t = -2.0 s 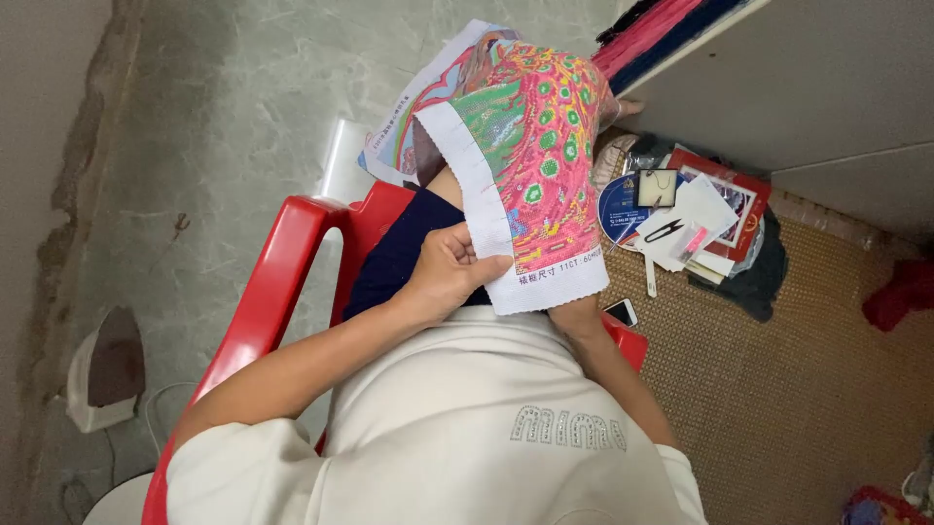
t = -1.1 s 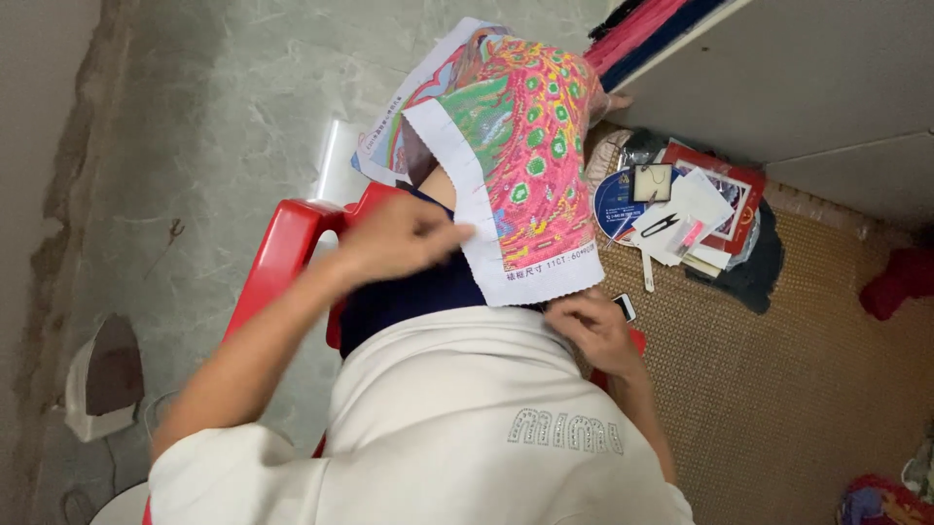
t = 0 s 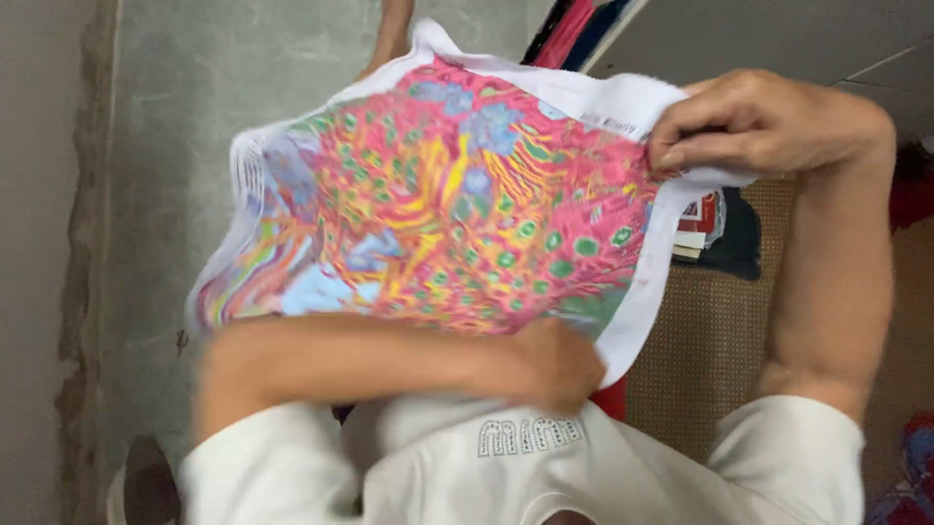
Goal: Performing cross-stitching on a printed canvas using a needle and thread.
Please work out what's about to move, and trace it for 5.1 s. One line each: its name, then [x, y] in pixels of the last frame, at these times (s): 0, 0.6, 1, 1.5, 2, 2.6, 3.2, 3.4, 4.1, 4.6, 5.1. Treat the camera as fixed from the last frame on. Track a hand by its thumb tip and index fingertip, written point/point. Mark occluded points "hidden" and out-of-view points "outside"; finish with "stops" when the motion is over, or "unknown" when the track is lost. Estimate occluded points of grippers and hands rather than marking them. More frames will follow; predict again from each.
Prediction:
colorful printed cross-stitch canvas: [438, 219] [472, 177] [468, 244] [456, 226] [447, 185] [448, 198] [428, 246] [431, 248] [447, 221] stops
needle with pink thread: hidden hidden hidden hidden [663, 191] [750, 153] hidden hidden hidden hidden hidden
left hand: [565, 384]/[565, 384] [539, 304]/[610, 284] [540, 248]/[585, 242] [544, 212]/[546, 196] [546, 220]/[562, 220] [545, 201]/[544, 212] [528, 277]/[512, 269] [546, 263]/[528, 255] [568, 278]/[557, 247] [567, 266]/[557, 249] [587, 266]/[581, 256]
right hand: [669, 164]/[655, 172] [619, 383]/[598, 390] [634, 245]/[622, 254] [581, 132]/[581, 140] [710, 141]/[709, 138] [788, 128]/[790, 134] [577, 286]/[572, 287] [586, 280]/[583, 277] [604, 253]/[601, 248] [600, 266]/[590, 266] [597, 288]/[598, 271]

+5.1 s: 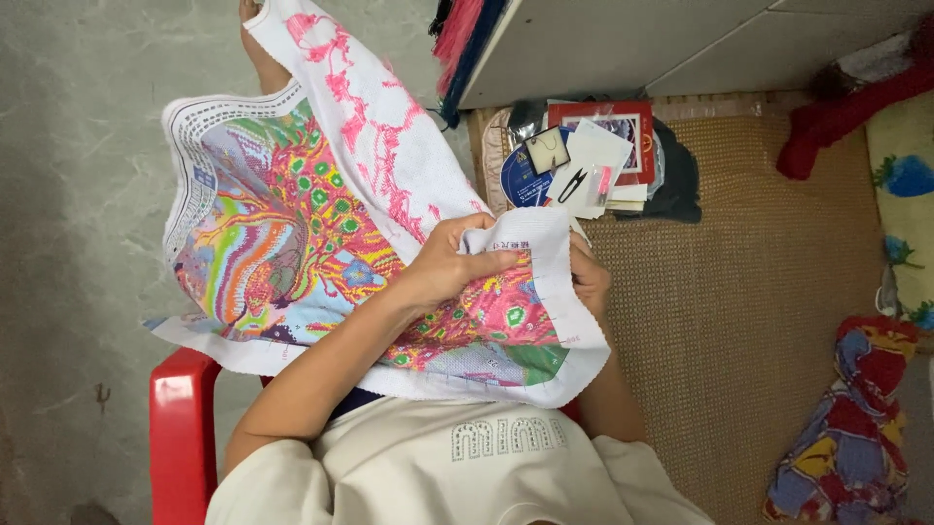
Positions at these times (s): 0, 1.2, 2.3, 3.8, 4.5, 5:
right hand: [536, 274]/[535, 253] [547, 240]/[555, 267] [556, 259]/[554, 268] [546, 258]/[543, 257] [542, 261]/[542, 263] [552, 244]/[546, 247]

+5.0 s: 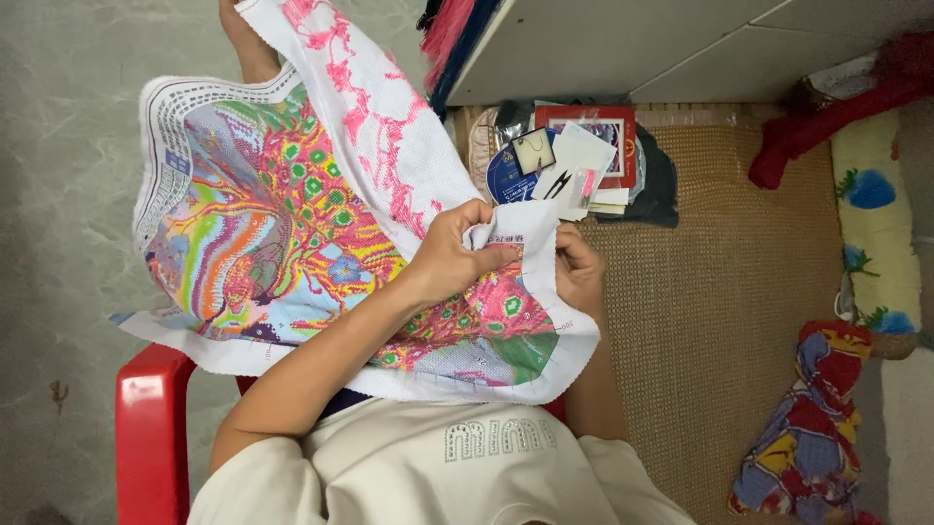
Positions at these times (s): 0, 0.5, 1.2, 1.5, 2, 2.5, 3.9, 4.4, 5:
needle with pink thread: hidden hidden hidden hidden hidden hidden [521, 250] [757, 159] [525, 262]
right hand: [541, 248]/[535, 250] [523, 262]/[521, 260] [524, 264]/[518, 252] [523, 266]/[517, 253] [527, 270]/[518, 252] [514, 277]/[516, 257] [545, 250]/[537, 255] [877, 184]/[899, 156] [535, 267]/[525, 265]

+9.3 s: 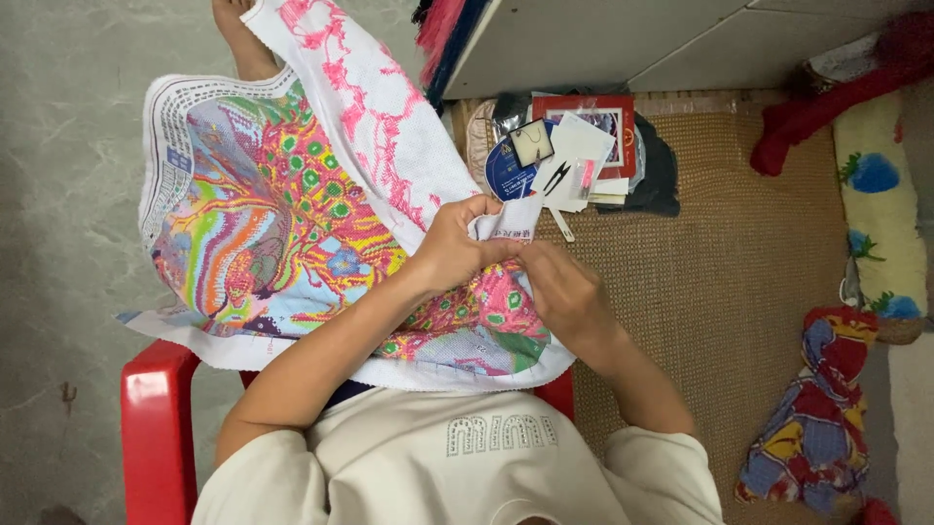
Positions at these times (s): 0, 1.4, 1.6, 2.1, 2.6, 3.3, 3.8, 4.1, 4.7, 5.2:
needle with pink thread: [518, 255] [528, 246] [528, 247] [529, 245] [528, 248] [529, 254] [529, 255] [526, 259] [527, 392] [725, 178]
left hand: [527, 247]/[516, 226] [520, 243]/[521, 222] [522, 242]/[522, 223] [522, 245]/[522, 227] [525, 254]/[531, 233] [522, 255]/[527, 236] [520, 255]/[525, 239] [528, 254]/[523, 232] [514, 232]/[492, 225] [521, 241]/[502, 233]
right hand: [526, 262]/[517, 253] [546, 250]/[530, 248] [549, 251]/[531, 246] [549, 252]/[530, 248] [544, 253]/[531, 251] [542, 252]/[526, 251] [538, 252]/[531, 249] [532, 263]/[526, 252] [553, 453]/[539, 448] [811, 210]/[810, 218]

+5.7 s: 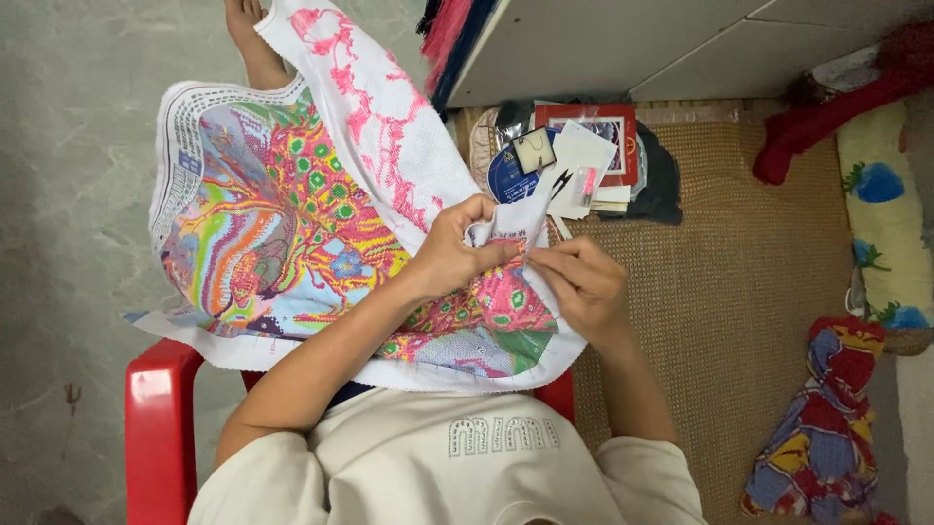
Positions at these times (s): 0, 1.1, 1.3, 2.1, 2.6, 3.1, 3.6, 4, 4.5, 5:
colorful printed cross-stitch canvas: [349, 225] [348, 223] [348, 223] [350, 222] [349, 224] [348, 225] [353, 226] [345, 222] [357, 212] [373, 246]
needle with pink thread: [525, 255] [526, 253] [526, 254] [524, 263] [526, 252] [521, 335] [598, 213] [529, 268] hidden hidden
left hand: [518, 247]/[507, 228] [522, 254]/[520, 238] [521, 254]/[520, 237] [521, 259]/[523, 241] [518, 241]/[513, 225] [508, 219]/[512, 204] [523, 245]/[525, 217] [522, 243]/[516, 231] [512, 253]/[514, 219] [531, 303]/[535, 275]
right hand: [534, 262]/[526, 257] [540, 261]/[529, 260] [540, 257]/[530, 257] [532, 260]/[525, 260] [529, 259]/[525, 252] [553, 371]/[523, 372] [579, 259]/[594, 248] [527, 261]/[536, 276] [549, 246]/[546, 267] [570, 301]/[565, 319]

